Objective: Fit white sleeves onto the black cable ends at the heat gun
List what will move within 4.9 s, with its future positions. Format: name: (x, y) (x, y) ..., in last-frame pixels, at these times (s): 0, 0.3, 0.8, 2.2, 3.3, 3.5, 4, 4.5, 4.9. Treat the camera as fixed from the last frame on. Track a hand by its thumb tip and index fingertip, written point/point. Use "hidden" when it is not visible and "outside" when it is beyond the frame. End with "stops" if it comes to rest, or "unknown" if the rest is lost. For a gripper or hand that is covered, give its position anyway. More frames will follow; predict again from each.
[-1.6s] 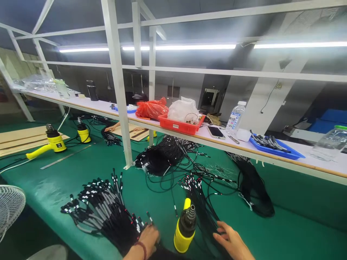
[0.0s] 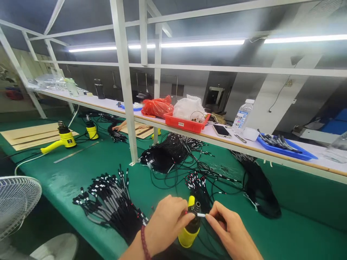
black cable with white sleeve: (201, 215) (200, 207) (199, 204) (199, 203) (200, 204) (200, 202) (200, 202) hidden hidden
left hand: (193, 213)/(185, 221) (189, 200)/(186, 212) (190, 201)/(189, 207) (190, 201)/(191, 205) (190, 197)/(188, 209) (190, 200)/(190, 202) (190, 197)/(190, 202) (164, 219)/(169, 213) (158, 240)/(163, 236)
right hand: (206, 213)/(213, 226) (204, 204)/(212, 217) (204, 203)/(208, 213) (208, 206)/(206, 210) (209, 207)/(207, 212) (209, 206)/(208, 210) (207, 206)/(208, 213) (222, 206)/(223, 201) (220, 225)/(217, 216)

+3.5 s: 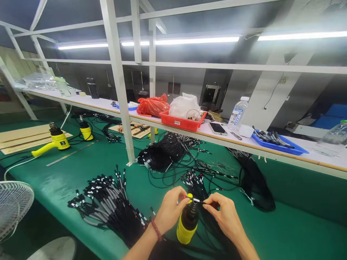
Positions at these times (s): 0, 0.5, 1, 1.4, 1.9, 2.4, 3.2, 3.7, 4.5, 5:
black cable with white sleeve: hidden hidden hidden hidden (161, 230) (173, 231) (200, 208) (198, 202) stops
left hand: (187, 198)/(187, 200) (187, 196)/(187, 200) (162, 218)/(167, 212) (156, 239)/(162, 234) (157, 230)/(160, 229) (166, 226)/(163, 229) (190, 205)/(185, 214) (188, 197)/(185, 208) (187, 195)/(186, 207) (188, 200)/(188, 203)
right hand: (206, 203)/(205, 208) (204, 204)/(205, 210) (219, 203)/(220, 198) (217, 221)/(215, 213) (224, 219)/(221, 211) (214, 223)/(209, 209) (204, 206)/(209, 218) (202, 200)/(206, 209) (203, 202)/(205, 211) (204, 203)/(204, 209)

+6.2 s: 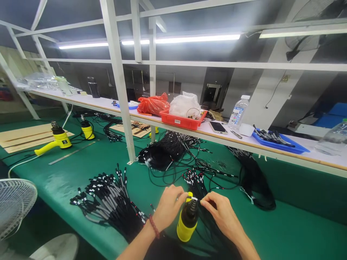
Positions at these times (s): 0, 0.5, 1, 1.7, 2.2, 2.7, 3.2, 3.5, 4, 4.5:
black cable with white sleeve: (195, 199) (204, 191) hidden hidden hidden hidden hidden hidden hidden hidden
black cable with white sleeve: hidden hidden hidden (152, 217) (192, 218) (198, 207) (197, 199) stops
left hand: (186, 193)/(184, 203) (183, 191)/(184, 193) unknown
right hand: (202, 199)/(203, 209) (209, 192)/(208, 197) (219, 216)/(219, 211) (228, 213)/(224, 205) (198, 222)/(196, 227) (202, 204)/(208, 216) (202, 198)/(205, 207) (202, 198)/(203, 206) (203, 199)/(201, 206) (205, 199)/(202, 205)

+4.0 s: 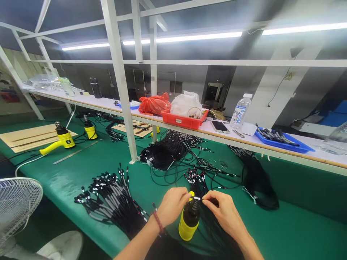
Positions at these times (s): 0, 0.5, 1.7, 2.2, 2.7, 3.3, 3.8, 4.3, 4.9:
black cable with white sleeve: (197, 198) (198, 198) (197, 198) (217, 184) hidden hidden hidden hidden hidden
black cable with white sleeve: hidden hidden hidden hidden hidden (148, 223) (190, 229) (200, 220) (200, 200)
left hand: (189, 193)/(188, 204) (190, 191)/(187, 203) (189, 189)/(184, 203) (169, 200)/(173, 197) (161, 233)/(163, 235) (141, 219)/(140, 224) (190, 232)/(183, 232) (195, 217)/(187, 225) (190, 195)/(185, 207)
right hand: (205, 199)/(202, 205) (207, 198)/(204, 204) (205, 197)/(205, 208) (218, 194)/(221, 186) (219, 215)/(218, 210) (236, 211)/(234, 202) (200, 243)/(192, 223) (205, 218)/(211, 230) (204, 199)/(208, 209)

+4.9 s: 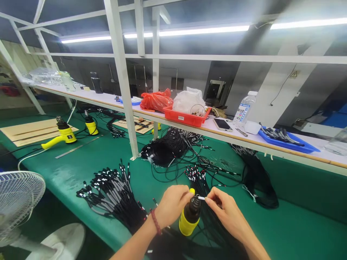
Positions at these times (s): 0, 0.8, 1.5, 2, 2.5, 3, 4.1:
left hand: (192, 192)/(187, 204) (193, 190)/(189, 198) (192, 190)/(189, 197) (191, 192)/(190, 195) (190, 191)/(189, 194) (189, 189)/(188, 194) (155, 250)/(160, 247)
right hand: (206, 197)/(210, 207) (207, 197)/(205, 204) (207, 197)/(205, 202) (206, 198)/(206, 200) (206, 197)/(206, 202) (205, 197)/(205, 204) (225, 202)/(229, 197)

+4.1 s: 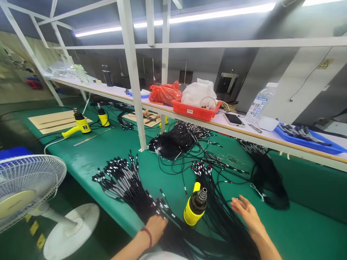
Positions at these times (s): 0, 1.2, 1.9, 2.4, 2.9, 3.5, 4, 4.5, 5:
black cable with white sleeve: (165, 222) (210, 197) (207, 189) (207, 188) (207, 188) (207, 188) (206, 187) (223, 178) (227, 194)
left hand: (160, 234)/(165, 232) (202, 194)/(195, 199) (199, 185)/(196, 191) (198, 186)/(197, 189) (198, 185)/(197, 190) (198, 186)/(198, 188) (197, 183)/(196, 188) (192, 178)/(193, 178) (172, 219)/(173, 218)
right hand: (232, 198)/(235, 193) (218, 197)/(224, 209) (211, 188)/(220, 197) (213, 189)/(213, 197) (214, 192)/(212, 196) (215, 191)/(213, 194) (213, 189)/(212, 196) (226, 182)/(222, 184) (229, 202)/(228, 198)

